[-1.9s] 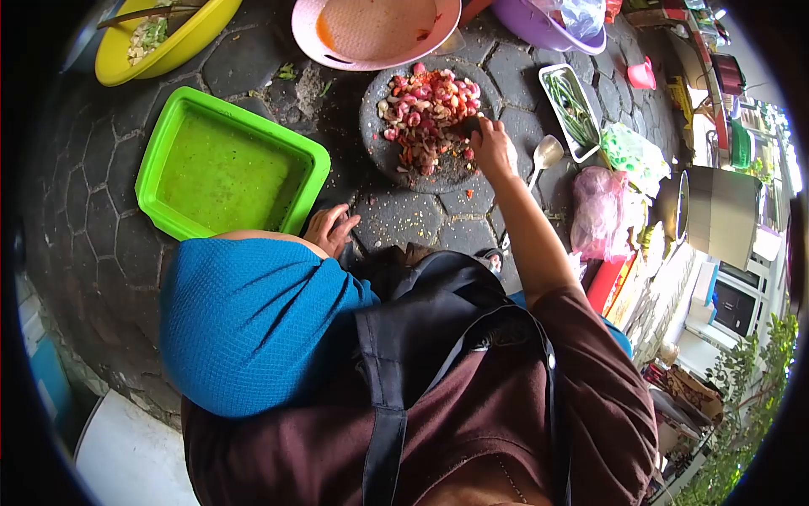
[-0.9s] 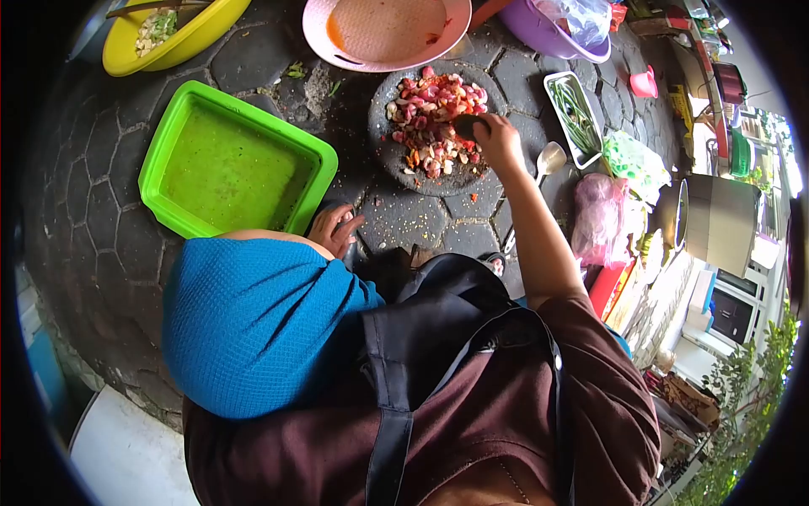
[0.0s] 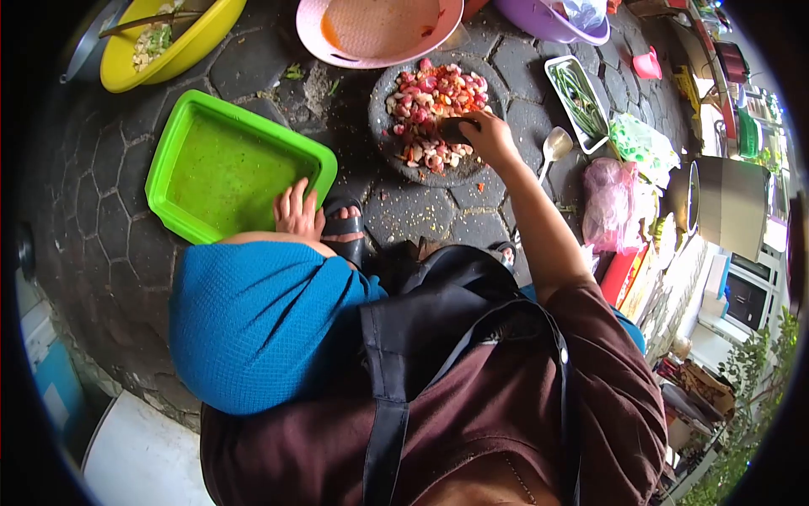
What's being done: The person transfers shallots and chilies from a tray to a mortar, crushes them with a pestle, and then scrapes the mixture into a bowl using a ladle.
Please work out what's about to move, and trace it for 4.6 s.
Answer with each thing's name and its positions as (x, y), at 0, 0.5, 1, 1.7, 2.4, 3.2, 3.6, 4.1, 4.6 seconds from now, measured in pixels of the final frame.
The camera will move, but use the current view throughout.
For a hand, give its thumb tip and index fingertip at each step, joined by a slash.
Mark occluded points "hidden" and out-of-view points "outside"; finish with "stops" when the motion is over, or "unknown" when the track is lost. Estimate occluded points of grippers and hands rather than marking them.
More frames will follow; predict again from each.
dark stone pestle: (458, 129) (458, 112) (468, 142) (470, 158) (470, 135) (433, 157) (407, 170) (405, 157) (412, 147)
pink round plastic basket: (379, 22) (379, 22) (379, 9) (277, 112) (281, 98) stops
green rectangular plastic tray: (239, 172) (218, 179) (217, 187) stops
left hand: (317, 211)/(314, 189) (267, 202)/(269, 178) (336, 57)/(338, 57) (225, 181)/(221, 177) (464, 137)/(442, 161) (435, 151)/(430, 155) (407, 165)/(399, 170) (397, 147)/(404, 163) (405, 134)/(407, 149)
right hand: (464, 127)/(467, 115) (461, 119)/(465, 102) (479, 145)/(483, 130) (487, 152)/(484, 150) (467, 147)/(494, 134) (493, 177)/(493, 170) (490, 180)/(492, 170) (533, 171)/(540, 170) (532, 207)/(538, 208)

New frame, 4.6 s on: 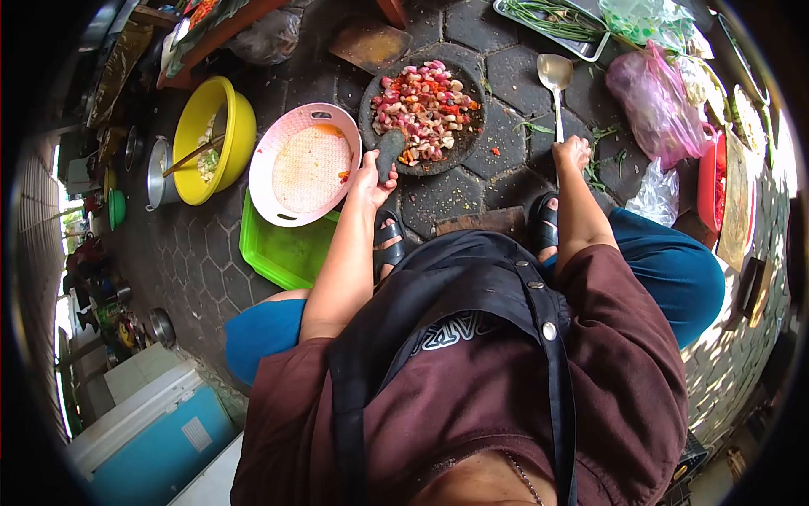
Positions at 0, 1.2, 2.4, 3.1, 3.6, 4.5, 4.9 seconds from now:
dark stone pestle: (388, 153) (378, 121) (382, 110) (378, 115) (385, 122) (384, 111) (393, 117)
long metal ladle: (559, 114) (510, 62) (469, 115) (453, 108) (447, 114) (456, 98) (461, 101)
left hand: (375, 148)/(387, 157) (375, 119)/(380, 133) (363, 114)/(385, 117) (363, 116)/(389, 121) (372, 124)/(399, 126) (385, 120)/(384, 124) (396, 127)/(382, 122)
right hand: (561, 146)/(571, 144) (536, 114)/(531, 96) (516, 165)/(495, 131) (485, 166)/(477, 153) (476, 169)/(469, 161) (487, 159)/(480, 145) (491, 158)/(490, 145)

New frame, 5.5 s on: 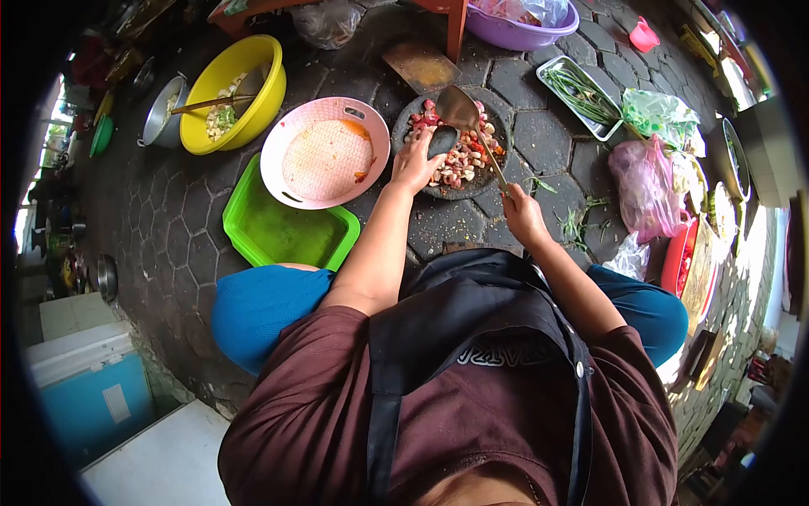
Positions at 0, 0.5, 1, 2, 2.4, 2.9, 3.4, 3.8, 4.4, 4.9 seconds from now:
dark stone pestle: (440, 142) (443, 146) (436, 148) (300, 239) stops
pink round plastic basket: (325, 153) (325, 153) (325, 153) (325, 153) (325, 153) (328, 148) (330, 134) stops
long metal ladle: (482, 139) (488, 151) (485, 135) (447, 136) (473, 110) (496, 100) (525, 127) (497, 150) (495, 129) (382, 119)
left hand: (443, 156)/(433, 132) (441, 164)/(435, 144) (435, 166)/(424, 146) (304, 232)/(312, 246) (301, 230)/(307, 245) (325, 195)/(315, 193) (310, 183)/(302, 179) stops
right hand: (507, 198)/(507, 187) (512, 199)/(511, 189) (509, 177)/(507, 163) (487, 155)/(472, 138) (517, 133)/(503, 116) (536, 114)/(525, 106) (565, 121)/(557, 123) (526, 160)/(525, 153) (529, 143)/(532, 134) (437, 122)/(429, 118)

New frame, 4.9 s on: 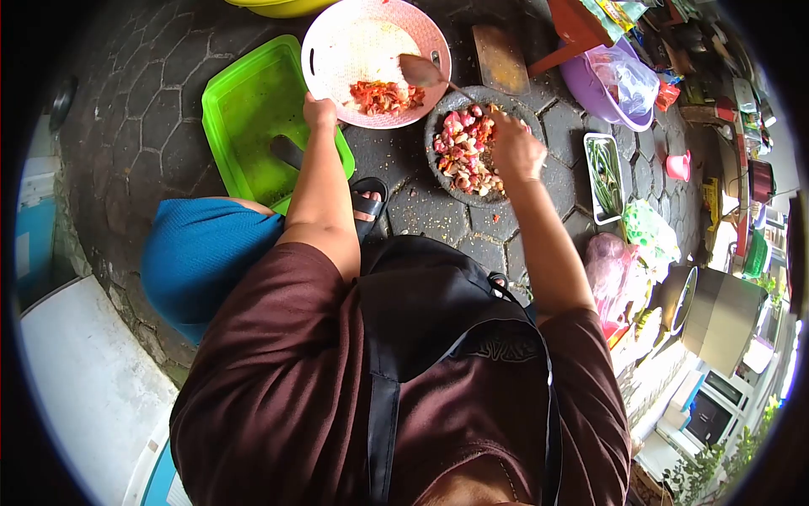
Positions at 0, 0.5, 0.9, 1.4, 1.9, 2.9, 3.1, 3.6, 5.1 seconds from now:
long metal ladle: (458, 91) (587, 164) (566, 147) (532, 171) (523, 120) (577, 198) (578, 201) (517, 210) (429, 98)
right hand: (508, 133)/(501, 123) (622, 188)/(617, 181) (604, 161)/(599, 157) (557, 189)/(555, 185) (560, 160)/(560, 148) (611, 216)/(612, 209) (614, 220)/(612, 214) (549, 238)/(548, 230) (477, 149)/(470, 129)

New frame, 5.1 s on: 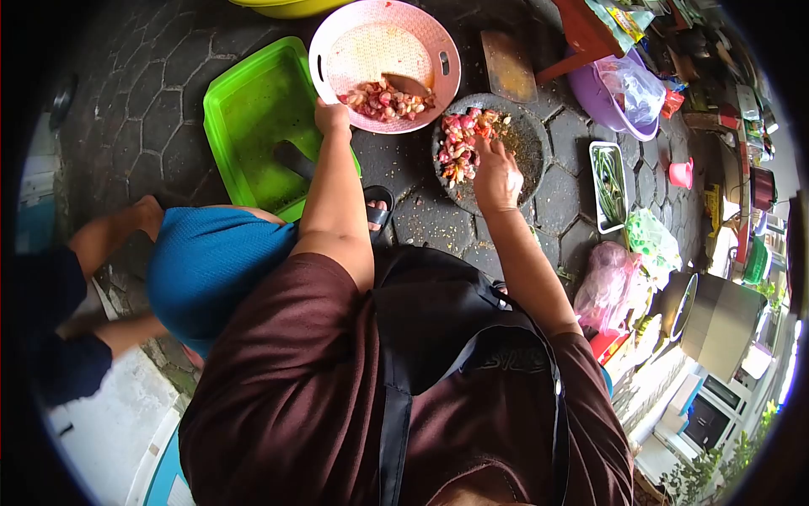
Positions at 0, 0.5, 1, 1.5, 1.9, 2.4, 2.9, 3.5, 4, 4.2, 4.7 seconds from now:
long metal ladle: (440, 108) (517, 152) (527, 152) (534, 163) (539, 185) (544, 197) (505, 218) (509, 192) (514, 195) (522, 216) (576, 204)
left hand: (334, 101)/(333, 97) (340, 105)/(338, 97) (340, 106)/(339, 99) (341, 107)/(338, 99) (344, 112)/(339, 104) (345, 110)/(336, 107) (323, 120)/(314, 124) (357, 111)/(350, 111) (360, 112)/(355, 108) stops
right hand: (488, 162)/(481, 140) (544, 201)/(537, 173) (555, 210)/(547, 182) (557, 221)/(552, 191) (558, 226)/(553, 202) (564, 247)/(560, 221) (542, 262)/(536, 245) (546, 240)/(534, 217) (558, 245)/(548, 226) (561, 267)/(552, 248) (619, 227)/(606, 216)

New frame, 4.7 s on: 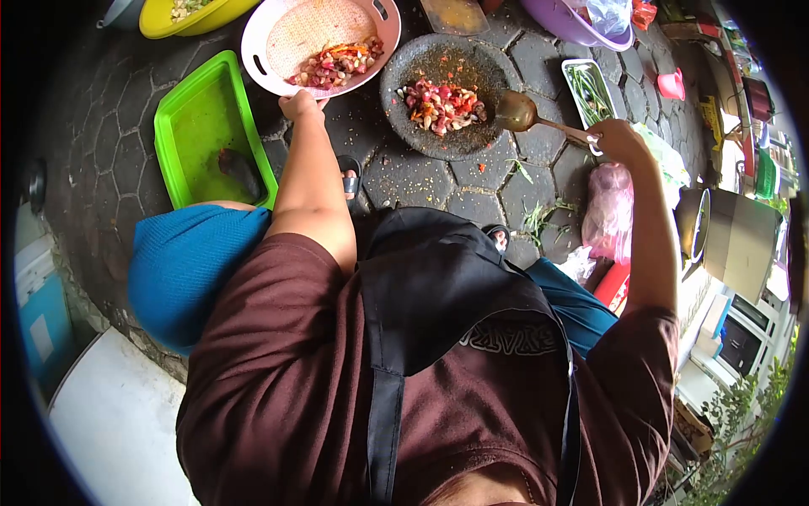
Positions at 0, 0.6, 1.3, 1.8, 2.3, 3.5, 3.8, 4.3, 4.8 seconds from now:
pink round plastic basket: (321, 40) (320, 40) (315, 41) (316, 44) (318, 44) (314, 45) (314, 45) (307, 51) (304, 50)
long metal ladle: (551, 125) (503, 131) (392, 53) (526, 100) (489, 145) (387, 53) (479, 76) (488, 94) (372, 38)
left hand: (306, 90)/(296, 89) (306, 94)/(295, 92) (309, 93)/(297, 92) (310, 93)/(295, 92) (312, 94)/(296, 92) (314, 97)/(298, 95) (316, 97)/(299, 97) (317, 105)/(300, 110) (277, 109)/(275, 118)
right hand: (606, 142)/(589, 133) (548, 164)/(542, 151) (467, 82)/(452, 66) (583, 137)/(581, 123) (532, 173)/(530, 161) (457, 94)/(442, 74) (516, 133)/(512, 114) (536, 154)/(525, 132) (422, 55)/(414, 49)

